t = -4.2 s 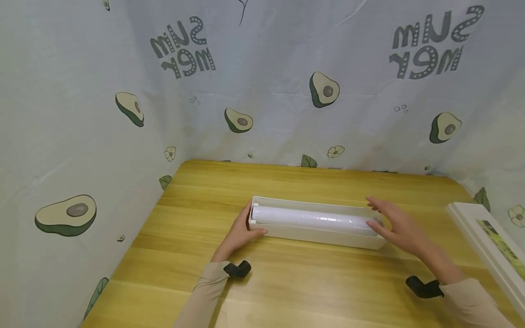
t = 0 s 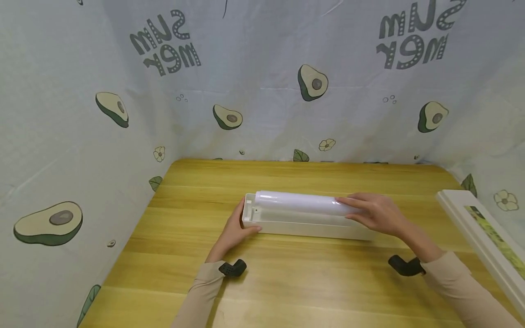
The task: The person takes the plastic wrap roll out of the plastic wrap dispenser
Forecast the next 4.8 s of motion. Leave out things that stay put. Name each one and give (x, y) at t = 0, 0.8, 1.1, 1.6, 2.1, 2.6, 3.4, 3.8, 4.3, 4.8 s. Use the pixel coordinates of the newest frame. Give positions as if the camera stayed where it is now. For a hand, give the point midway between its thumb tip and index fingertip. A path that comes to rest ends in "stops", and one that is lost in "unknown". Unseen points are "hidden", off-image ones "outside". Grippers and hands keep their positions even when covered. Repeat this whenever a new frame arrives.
white plastic wrap roll: (317, 204) (329, 203) (336, 201) (343, 199) (351, 198) (358, 198) (372, 199) (381, 200) (396, 202) (403, 204)
right hand: (351, 210) (364, 212) (374, 212) (382, 211) (392, 211) (398, 213) (411, 215) (421, 217) (438, 221) (445, 224)

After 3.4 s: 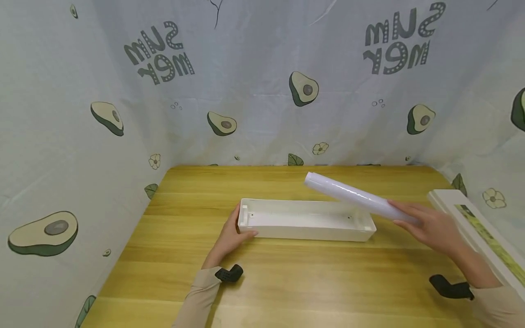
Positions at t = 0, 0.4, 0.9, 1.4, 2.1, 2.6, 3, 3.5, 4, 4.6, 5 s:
white plastic wrap roll: (363, 200) (372, 200) (386, 202) (393, 203) (402, 209) (407, 212) (415, 217) (421, 219) (429, 221) (438, 223) (443, 224)
right hand: (401, 214) (411, 216) (426, 219) (434, 221) (442, 224) (448, 227) (455, 233) (462, 236) (470, 239) (480, 241) (488, 245)

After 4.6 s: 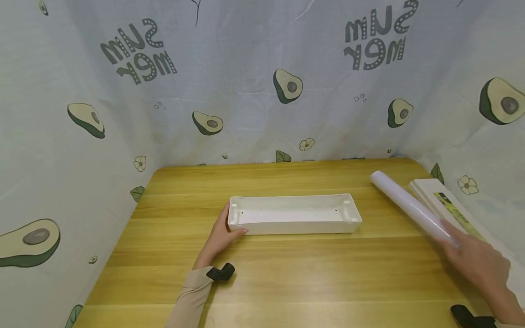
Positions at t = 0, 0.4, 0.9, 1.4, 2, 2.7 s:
right hand: (455, 226) (461, 229) (464, 230) (466, 232) (455, 233) (454, 235)

